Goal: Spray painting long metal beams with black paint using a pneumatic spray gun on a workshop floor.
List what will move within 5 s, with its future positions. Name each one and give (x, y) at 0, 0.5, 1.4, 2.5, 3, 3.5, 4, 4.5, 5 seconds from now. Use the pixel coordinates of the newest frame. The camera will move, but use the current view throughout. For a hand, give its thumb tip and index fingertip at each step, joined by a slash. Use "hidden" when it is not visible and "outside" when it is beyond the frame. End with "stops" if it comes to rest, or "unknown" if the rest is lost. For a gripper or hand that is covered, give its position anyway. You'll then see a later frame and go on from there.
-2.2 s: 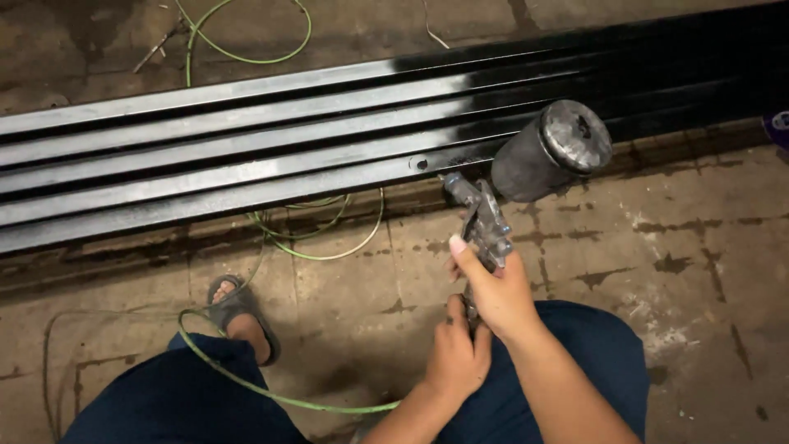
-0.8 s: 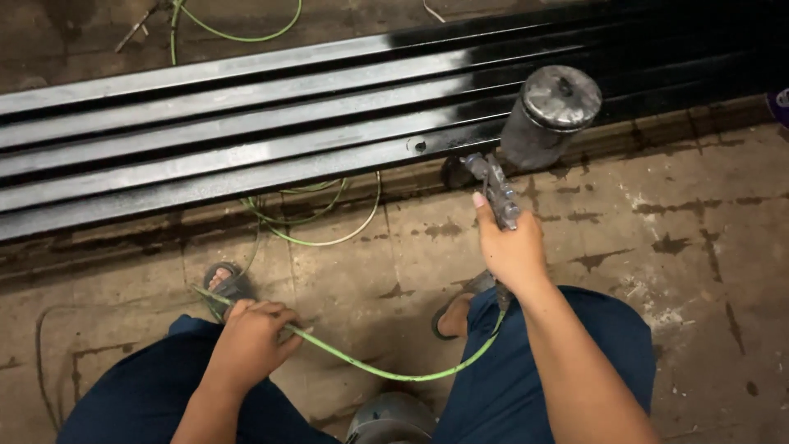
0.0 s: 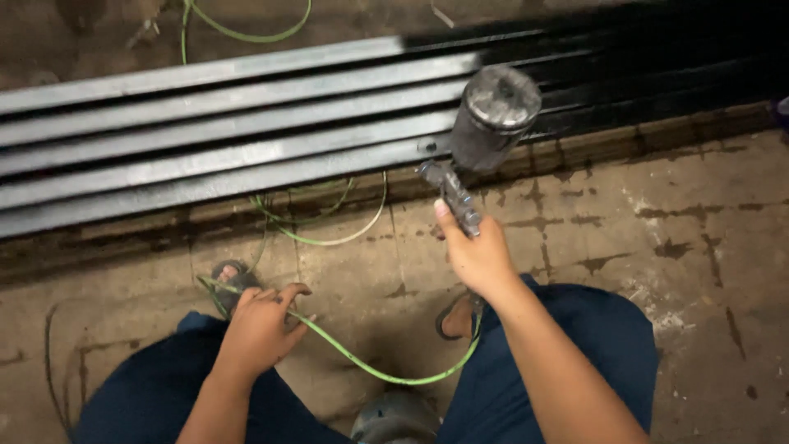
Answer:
gray spray gun with paint cup: (464, 173) (464, 180) (509, 183) (404, 193) (432, 186) (498, 179) (523, 174) (455, 177) (422, 182)
green air hose: (364, 366) (362, 370) (352, 373) (340, 373) (342, 374) (351, 361) (358, 357) (347, 363) (342, 368)
left hand: (304, 325)/(308, 296) (307, 316)/(316, 289) (278, 320)/(281, 293) (284, 308)/(291, 281) (284, 307)/(291, 281) (284, 305)/(292, 279) (290, 303)/(295, 278) (286, 304)/(294, 281) (285, 308)/(291, 281)
right hand: (439, 204)/(449, 241) (445, 209)/(438, 220) (476, 204)/(474, 228) (381, 222)/(389, 240) (406, 216)/(415, 240) (465, 199)/(463, 226) (486, 195)/(483, 220) (429, 209)/(433, 236) (398, 218)/(408, 244)

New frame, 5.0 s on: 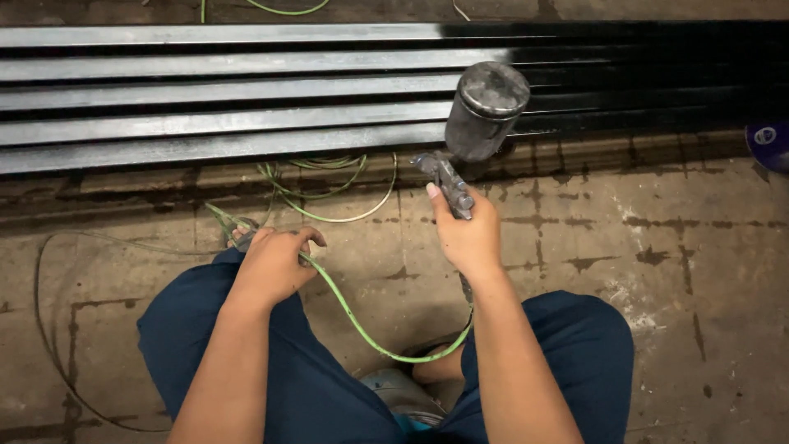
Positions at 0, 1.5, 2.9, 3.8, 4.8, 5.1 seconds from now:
gray spray gun with paint cup: (459, 162) (437, 155) (548, 146) (512, 144) (432, 146) (419, 145)
green air hose: (361, 333) (356, 337) (387, 321) (382, 329) (369, 333) (366, 331)
right hand: (433, 193)/(438, 219) (412, 183)/(416, 193) (516, 171)/(515, 178) (485, 165)/(483, 189) (412, 175)/(420, 193) (402, 175)/(404, 191)

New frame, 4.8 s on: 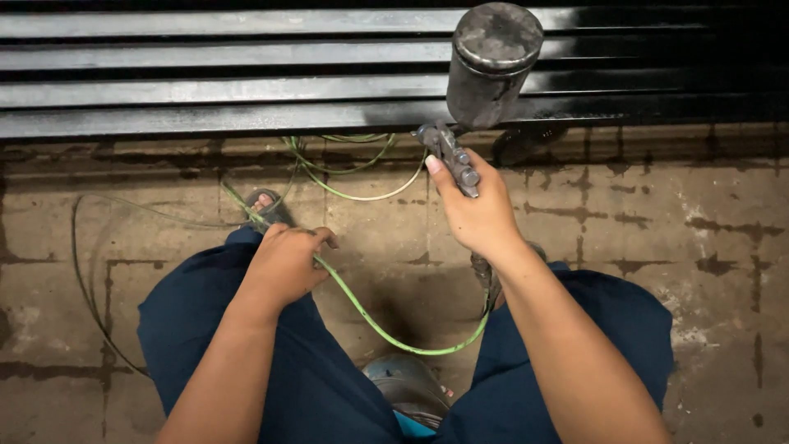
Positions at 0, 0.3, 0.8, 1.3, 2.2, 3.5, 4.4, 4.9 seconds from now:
gray spray gun with paint cup: (461, 128) (445, 128) (479, 123) (500, 123) (528, 112) (478, 118) (581, 124) (573, 127)
green air hose: (376, 328) (373, 325) (380, 328) (384, 333) (387, 320) (380, 325) (399, 318) (397, 320)
left hand: (325, 272)/(330, 248) (323, 272)/(330, 247) (326, 270)/(333, 245) (325, 268)/(333, 248) (324, 267)/(332, 244) (323, 272)/(329, 249) (342, 267)/(346, 243) (342, 267)/(347, 242)
right hand: (435, 162)/(443, 183) (422, 163)/(423, 181) (455, 152)/(457, 172) (513, 133)/(468, 146) (511, 139)/(523, 98) (451, 136)/(447, 111) (554, 143)/(554, 118) (546, 146)/(550, 118)

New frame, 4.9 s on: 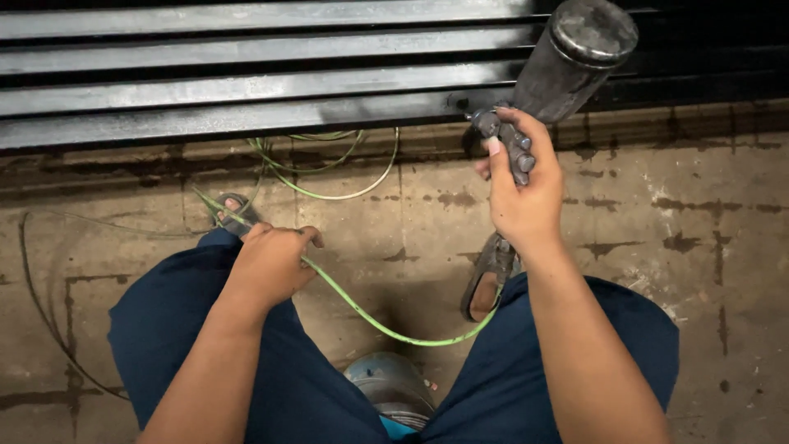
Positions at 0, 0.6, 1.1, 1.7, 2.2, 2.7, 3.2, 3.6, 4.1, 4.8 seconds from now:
gray spray gun with paint cup: (528, 118) (524, 117) (524, 121) (501, 132) (484, 137) (488, 135) (493, 135) (494, 138) (488, 140) (487, 139)
green air hose: (371, 321) (369, 325) (359, 345) (358, 347) (361, 345) (359, 345) (363, 349) (364, 350) (365, 351) (320, 344)
left hand: (311, 271)/(316, 245) (305, 272)/(312, 247) (357, 268)/(348, 233) (321, 70)/(398, 87) (325, 73)/(405, 91) (333, 78)/(411, 100) (337, 80)/(410, 103) (338, 80)/(410, 102) (340, 85)/(408, 103) (447, 224)/(476, 250)
right hand: (504, 138)/(505, 110) (498, 145)/(516, 135) (496, 149)/(513, 149) (465, 174)/(488, 180) (457, 175)/(478, 184) (455, 172)/(476, 179) (464, 169)/(483, 181) (470, 175)/(486, 182) (463, 176)/(483, 183) (465, 200)/(480, 175)

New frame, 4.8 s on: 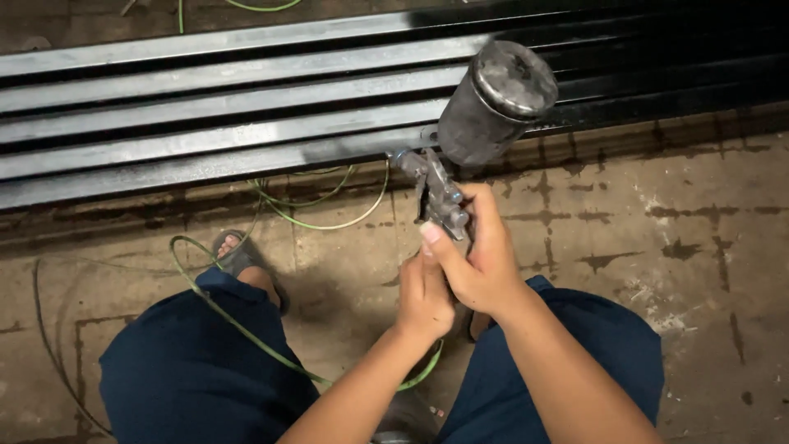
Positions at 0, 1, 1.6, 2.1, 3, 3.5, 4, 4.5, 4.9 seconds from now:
gray spray gun with paint cup: (455, 165) (466, 156) (484, 156) (496, 149) (453, 152) (430, 143) (451, 134) (458, 126) (463, 126)
green air hose: (302, 371) (309, 358) (312, 359) (308, 364) (333, 370) (331, 376) (336, 369) (340, 359) (341, 360)
left hand: (426, 247)/(458, 270) (427, 232)/(458, 260) (463, 254)/(472, 258) (396, 402)/(386, 392) (364, 225)/(368, 219) (390, 243)/(392, 239) (395, 229)/(400, 207) (432, 175)/(454, 173) (457, 181)/(460, 170)
right hand: (435, 224)/(449, 200) (454, 207)/(480, 206) (447, 196)/(439, 194) (464, 184)/(463, 214) (434, 197)/(437, 213) (411, 179)/(412, 199) (428, 171)/(429, 178) (443, 191)/(449, 194) (449, 193)/(451, 196)

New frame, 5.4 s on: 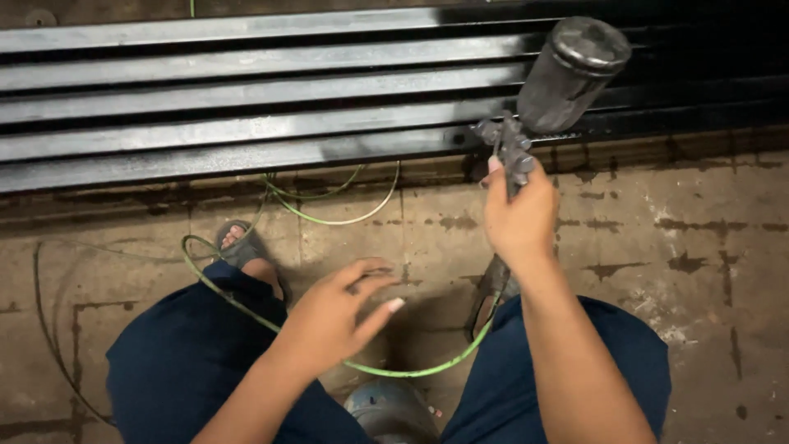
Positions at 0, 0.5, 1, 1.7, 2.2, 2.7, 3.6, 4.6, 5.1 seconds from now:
gray spray gun with paint cup: (526, 131) (477, 133) (445, 134) (500, 132) (498, 132) (491, 143) (533, 132) (498, 126) (496, 130)
green air hose: (357, 366) (340, 370) (335, 368) (345, 366) (361, 367) (364, 366) (360, 359) (373, 361) (379, 361)
left hand: (395, 304)/(399, 278) (381, 289)/(379, 268) (382, 294)/(377, 273) (399, 283)/(395, 257) (469, 196)/(511, 160) (446, 184)/(489, 172) (440, 267)/(436, 222) (364, 368)/(351, 360) (375, 364)/(370, 345)
right hand: (494, 163)/(492, 177) (454, 173)/(458, 185) (429, 175)/(431, 183) (475, 175)/(475, 181) (473, 205)/(481, 210) (464, 205)/(471, 204) (502, 171)/(508, 166) (474, 169)/(475, 170) (474, 169)/(477, 172)

